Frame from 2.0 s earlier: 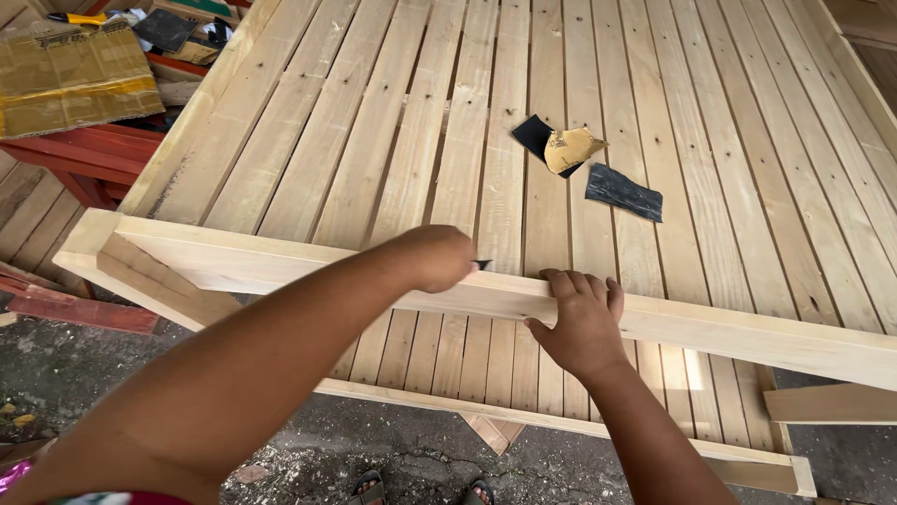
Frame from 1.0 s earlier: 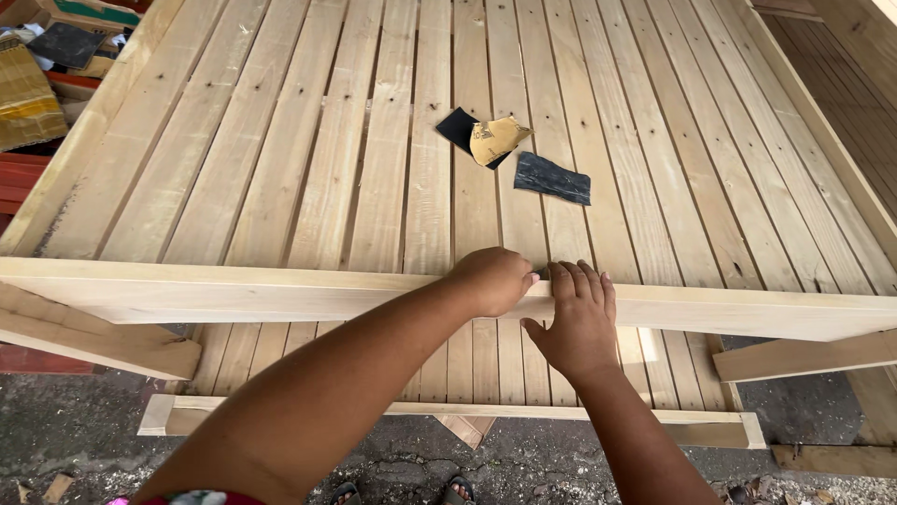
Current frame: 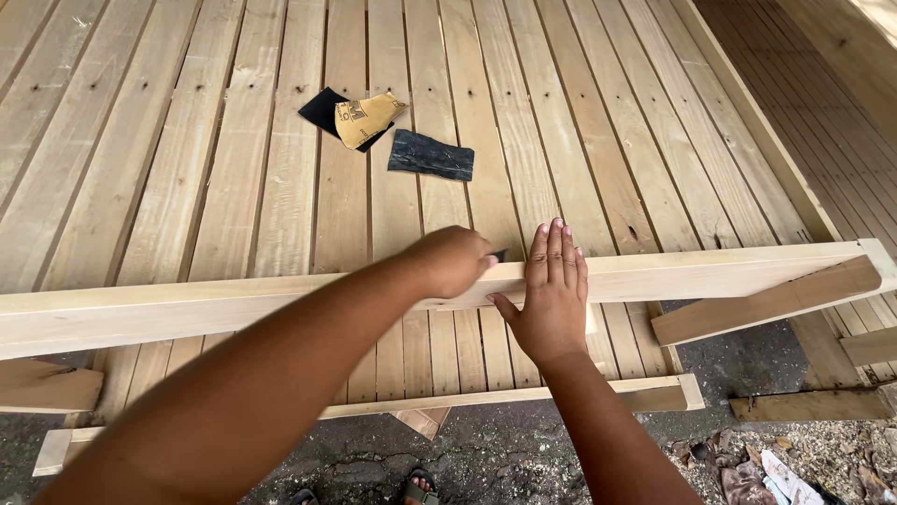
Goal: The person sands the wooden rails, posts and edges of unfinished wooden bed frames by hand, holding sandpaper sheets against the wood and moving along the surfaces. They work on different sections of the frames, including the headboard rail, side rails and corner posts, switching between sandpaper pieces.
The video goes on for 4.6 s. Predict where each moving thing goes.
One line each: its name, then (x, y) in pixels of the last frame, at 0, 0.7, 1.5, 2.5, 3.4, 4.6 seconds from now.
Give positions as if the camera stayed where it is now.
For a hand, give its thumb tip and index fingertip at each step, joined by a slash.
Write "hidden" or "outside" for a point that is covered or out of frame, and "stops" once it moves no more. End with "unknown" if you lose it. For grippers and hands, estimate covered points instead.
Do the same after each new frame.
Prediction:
folded black sandpaper with yellow backing: (498, 255) (524, 257) (59, 290) outside (468, 270) (529, 261)
left hand: (492, 263)/(477, 270) (525, 263)/(505, 271) (35, 300)/(55, 300) outside (533, 309)/(562, 283) (523, 266)/(507, 281)
right hand: (493, 297)/(546, 226) (516, 299)/(586, 229) (215, 346)/(237, 262) (213, 371)/(234, 285) (473, 439)/(536, 382) (549, 344)/(612, 293)

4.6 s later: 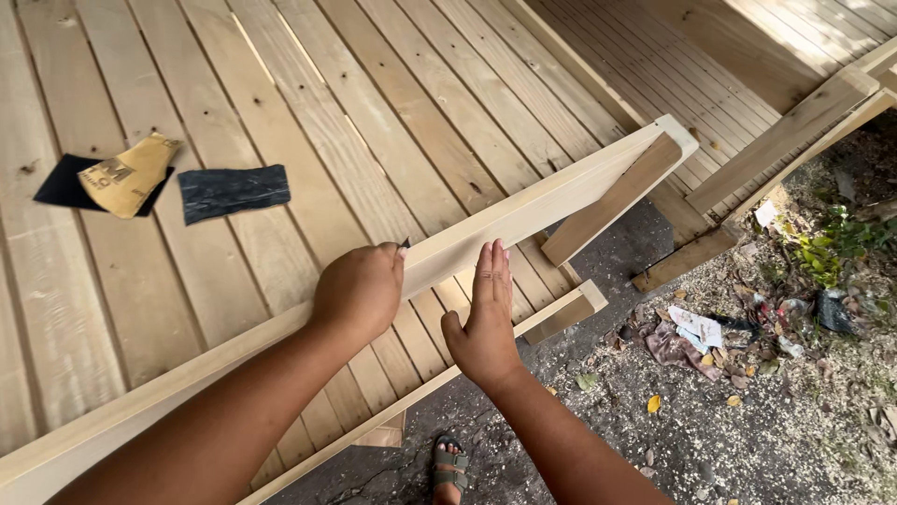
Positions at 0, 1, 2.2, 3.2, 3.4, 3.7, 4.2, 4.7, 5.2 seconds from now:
folded black sandpaper with yellow backing: (404, 244) (252, 325) outside outside outside outside outside outside outside
left hand: (399, 253)/(392, 272) (257, 331)/(227, 372) outside outside outside outside outside outside outside
right hand: (457, 312)/(491, 241) (486, 267)/(506, 195) (73, 493)/outside outside outside outside outside outside outside

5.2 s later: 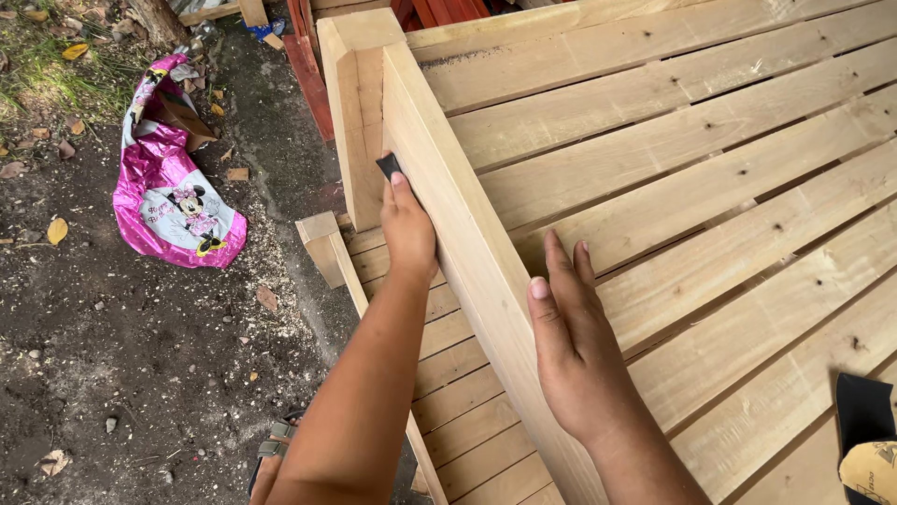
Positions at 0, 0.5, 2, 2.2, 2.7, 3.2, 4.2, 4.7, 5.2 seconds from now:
folded black sandpaper with yellow backing: (388, 166) (381, 169) (396, 154) (488, 324) (499, 267) (391, 295) outside outside outside
left hand: (398, 176)/(414, 164) (389, 176)/(414, 173) (407, 177)/(431, 176) (492, 324)/(480, 273) (501, 303)/(508, 247) (358, 238)/(376, 271) outside outside outside
right hand: (538, 283)/(553, 239) (530, 285)/(553, 239) (519, 288)/(543, 241) (520, 286)/(543, 239) (545, 275)/(549, 231) (346, 438)/(483, 352) outside outside outside

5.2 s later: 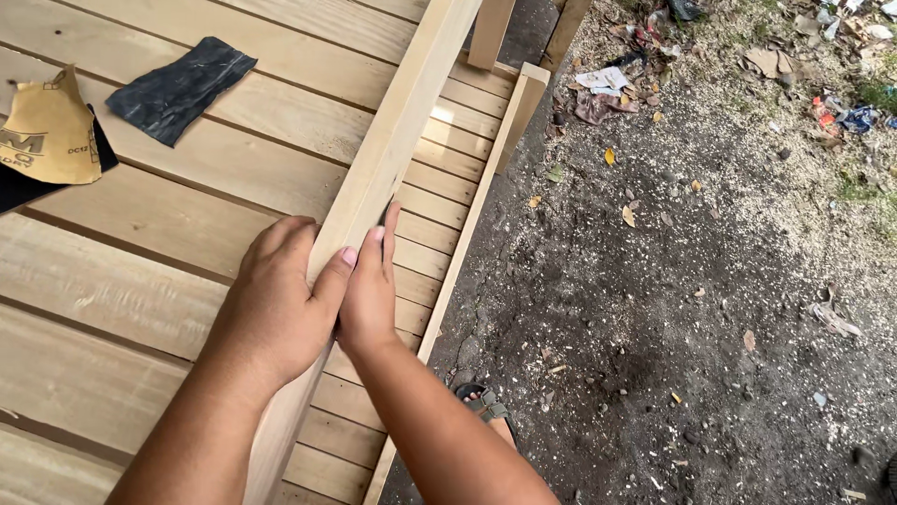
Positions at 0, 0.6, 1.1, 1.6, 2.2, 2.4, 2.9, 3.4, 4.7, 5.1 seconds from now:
folded black sandpaper with yellow backing: (385, 220) (340, 322) (346, 301) (354, 283) (375, 264) (312, 421) (324, 384) (298, 459) outside outside
left hand: (345, 253)/(323, 230) (342, 250)/(311, 224) (339, 251)/(323, 234) (341, 250)/(314, 227) (342, 250)/(321, 232) (341, 247)/(318, 227) (341, 248)/(316, 227) (342, 247)/(326, 233) outside outside
right hand: (380, 240)/(389, 212) (329, 327)/(345, 275) (341, 308)/(354, 262) (348, 299)/(361, 259) (365, 267)/(335, 260) (316, 396)/(295, 370) (330, 359)/(302, 363) (297, 432)/(276, 428) outside outside/(273, 477)

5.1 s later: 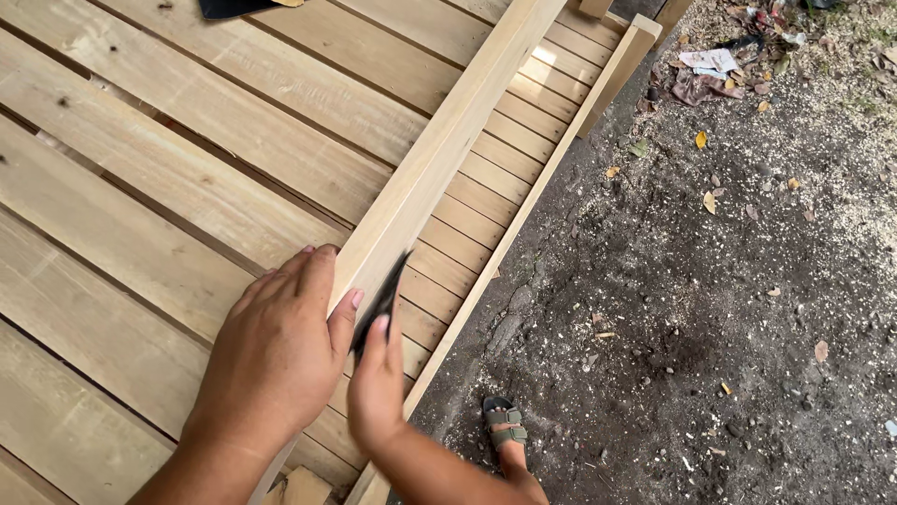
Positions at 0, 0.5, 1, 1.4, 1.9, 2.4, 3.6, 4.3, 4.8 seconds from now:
folded black sandpaper with yellow backing: (383, 302) (375, 292) (407, 230) (443, 175) (455, 139) (395, 213) (472, 108) (498, 88) (488, 116)
left hand: (352, 289)/(326, 254) (347, 300)/(322, 279) (342, 300)/(314, 276) (338, 300)/(316, 272) (328, 288)/(318, 249) (330, 284)/(334, 231) (460, 82)/(449, 69) (466, 73)/(450, 63) (460, 80)/(440, 70)
right hand: (382, 312)/(379, 280) (326, 339)/(365, 290) (384, 266)/(415, 222) (424, 214)/(441, 185) (433, 183)/(453, 147) (379, 248)/(407, 200) (451, 136)/(473, 102) (491, 98)/(495, 89) (489, 105)/(469, 99)

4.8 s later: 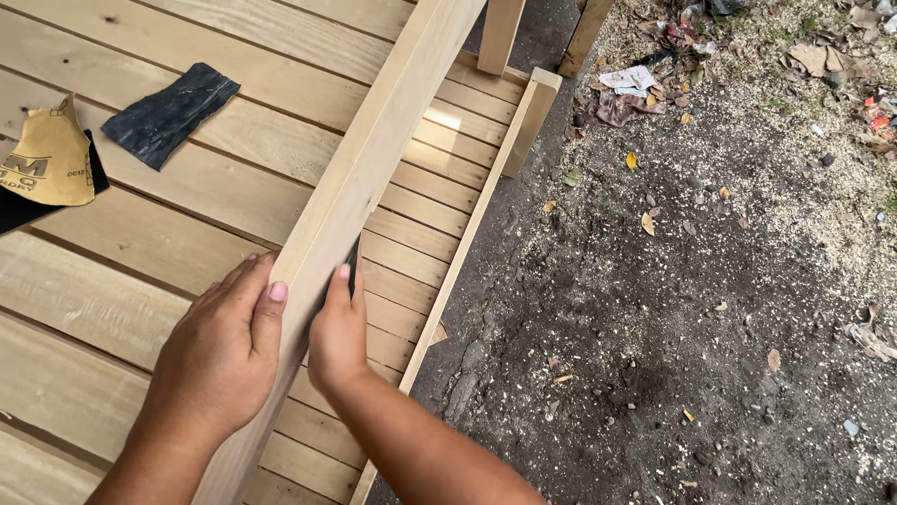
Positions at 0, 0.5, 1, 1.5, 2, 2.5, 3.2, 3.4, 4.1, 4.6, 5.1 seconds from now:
folded black sandpaper with yellow backing: (352, 267) (339, 297) outside outside outside outside outside outside (320, 392) (298, 450) (336, 335)
left hand: (277, 286)/(266, 259) (281, 283)/(273, 261) outside outside outside outside outside outside outside outside/(122, 504) outside
right hand: (345, 263)/(332, 245) (336, 270)/(321, 264) outside outside outside outside outside outside (303, 379)/(298, 359) (290, 437)/(279, 427) (329, 328)/(315, 323)

